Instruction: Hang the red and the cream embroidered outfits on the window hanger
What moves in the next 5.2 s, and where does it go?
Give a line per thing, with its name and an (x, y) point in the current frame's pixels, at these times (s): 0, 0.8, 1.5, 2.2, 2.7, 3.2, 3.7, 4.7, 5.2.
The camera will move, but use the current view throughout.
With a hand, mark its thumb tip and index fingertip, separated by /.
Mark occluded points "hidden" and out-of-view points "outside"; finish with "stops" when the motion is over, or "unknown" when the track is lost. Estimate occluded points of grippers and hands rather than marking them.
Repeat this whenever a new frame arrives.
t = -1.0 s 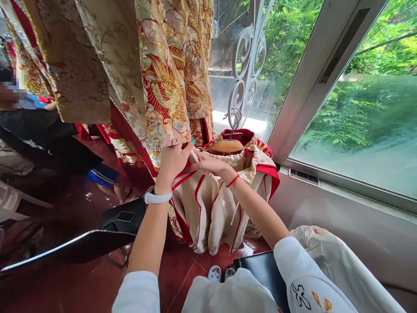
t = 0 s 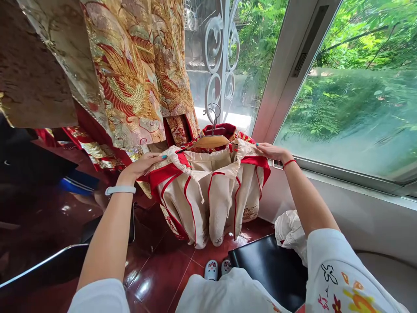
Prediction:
cream embroidered skirt with red trim: (210, 188) (211, 182) (209, 184) (209, 190) (210, 192) (211, 196) (212, 191) (213, 191) (211, 183)
left hand: (168, 152)/(166, 163) (157, 155)/(160, 156) (212, 184)/(215, 181) (217, 197)/(221, 197) (214, 196)/(218, 196) (198, 193)/(197, 192) (179, 155)/(178, 166) (195, 160)/(197, 164) (210, 187)/(210, 186)
right hand: (251, 149)/(254, 153) (256, 145)/(252, 148) (213, 177)/(212, 178) (220, 189)/(218, 195) (215, 185)/(224, 191) (234, 176)/(235, 182) (242, 149)/(245, 156) (223, 161)/(223, 163) (219, 189)/(216, 187)

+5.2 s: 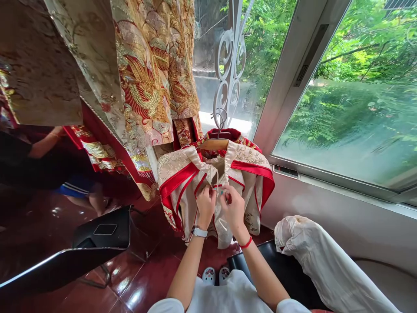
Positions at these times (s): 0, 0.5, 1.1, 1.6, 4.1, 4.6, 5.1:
cream embroidered skirt with red trim: (215, 186) (215, 187) (215, 187) (215, 188) (217, 194) (221, 197) (222, 196)
right hand: (224, 192)/(221, 189) (217, 199)/(211, 204) (225, 196)/(223, 200) (222, 195)/(227, 200) (230, 147)/(235, 147) (226, 136)/(230, 135) (237, 139)/(234, 143)

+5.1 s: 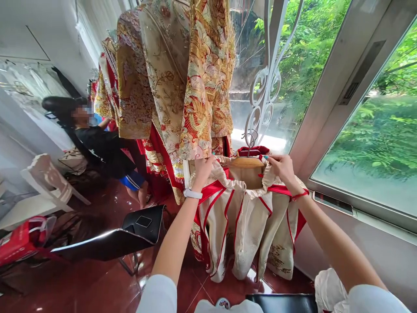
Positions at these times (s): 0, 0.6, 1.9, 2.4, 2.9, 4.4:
cream embroidered skirt with red trim: (246, 214) (242, 218) (240, 218) (232, 213) (237, 212) (237, 208)
left hand: (213, 156)/(215, 161) (218, 176)/(217, 169) (198, 201)/(200, 196) (185, 195)/(179, 195) (204, 171)/(205, 164) (206, 164)/(209, 159)
right hand: (267, 157)/(263, 161) (257, 172)/(254, 164) (211, 179)/(218, 182) (230, 169)/(230, 167) (289, 183)/(284, 177) (251, 137)/(247, 134)

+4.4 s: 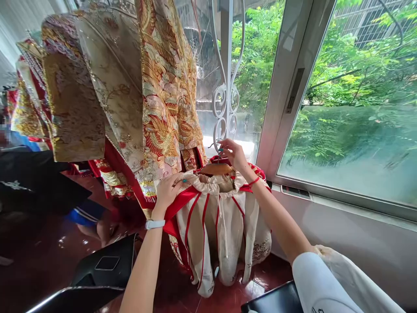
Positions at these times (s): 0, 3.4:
left hand: (180, 180)/(183, 173) (155, 198)/(157, 199)
right hand: (221, 148)/(217, 145) (207, 193)/(213, 194)

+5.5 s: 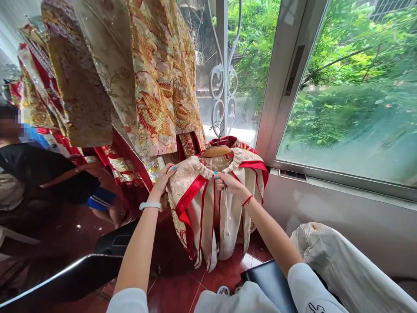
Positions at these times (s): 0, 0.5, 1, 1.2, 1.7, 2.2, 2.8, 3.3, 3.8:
left hand: (176, 168)/(173, 168) (227, 203)/(224, 204) (217, 205)/(213, 220) (217, 207)/(217, 217) (218, 195)/(221, 196) (214, 191)/(214, 193) (211, 213)/(214, 214) (226, 225)/(227, 225) unknown
right hand: (212, 174)/(219, 178) (210, 172)/(218, 178) (203, 162)/(208, 166) (205, 166)/(211, 169) (208, 169)/(213, 171) (209, 169)/(210, 171) (213, 173)/(210, 176) (223, 173)/(225, 182) (226, 185)/(227, 191)

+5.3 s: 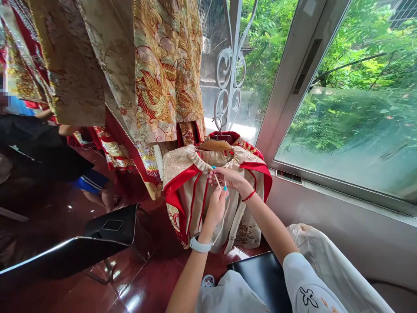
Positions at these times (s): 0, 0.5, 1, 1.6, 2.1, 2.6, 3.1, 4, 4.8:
left hand: (229, 186)/(226, 196) (221, 188)/(219, 201) (218, 194)/(216, 205) (223, 192)/(216, 202) (205, 184)/(211, 189) (216, 171)/(226, 172) (218, 170)/(225, 168) (185, 172)/(187, 168) (116, 219)/(112, 214)

